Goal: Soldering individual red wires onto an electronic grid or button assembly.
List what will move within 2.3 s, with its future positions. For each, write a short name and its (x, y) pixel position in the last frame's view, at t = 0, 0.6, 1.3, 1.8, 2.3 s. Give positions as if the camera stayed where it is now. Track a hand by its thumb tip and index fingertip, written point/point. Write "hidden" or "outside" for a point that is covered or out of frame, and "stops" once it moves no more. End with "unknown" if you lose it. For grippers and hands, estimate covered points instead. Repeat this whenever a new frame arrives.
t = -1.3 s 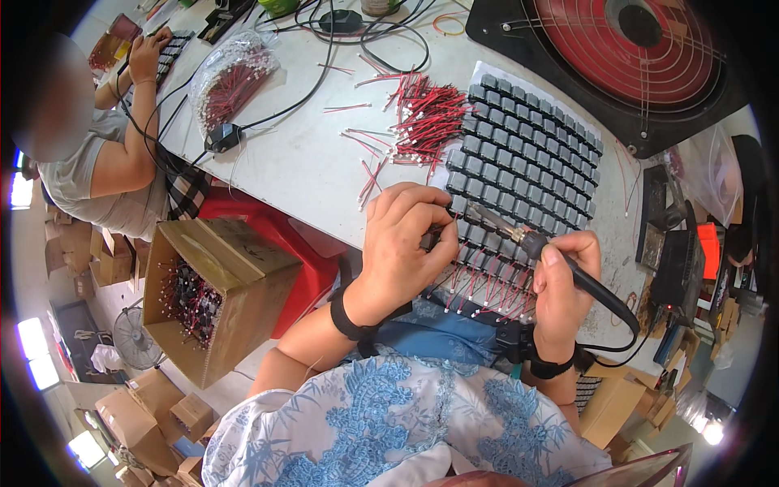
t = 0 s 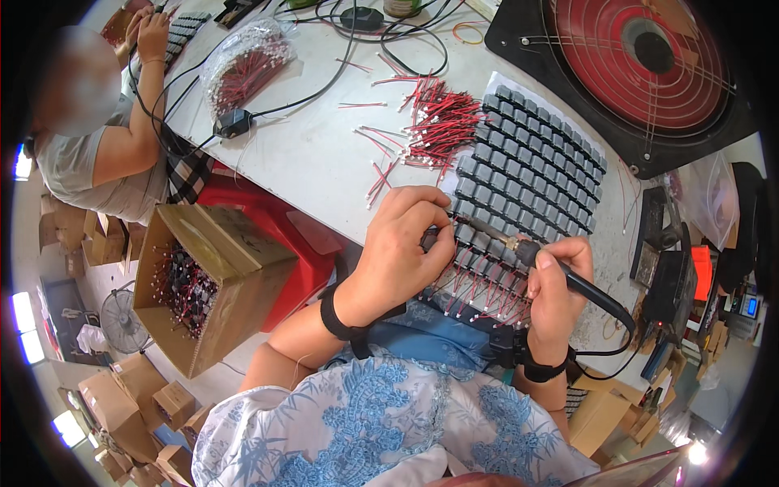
black-handled soldering iron: (532, 254) (533, 254) (540, 252) (545, 250) (547, 260)
red wire with white connector: hidden (440, 231) (422, 260) hidden hidden
red wire with white connector: (382, 177) (382, 177) (396, 191) (422, 211) (449, 233)
right hand: (540, 254)/(550, 253) (544, 256)/(553, 254) (556, 253)/(558, 254) (558, 250)/(560, 249) (559, 262)/(567, 261)

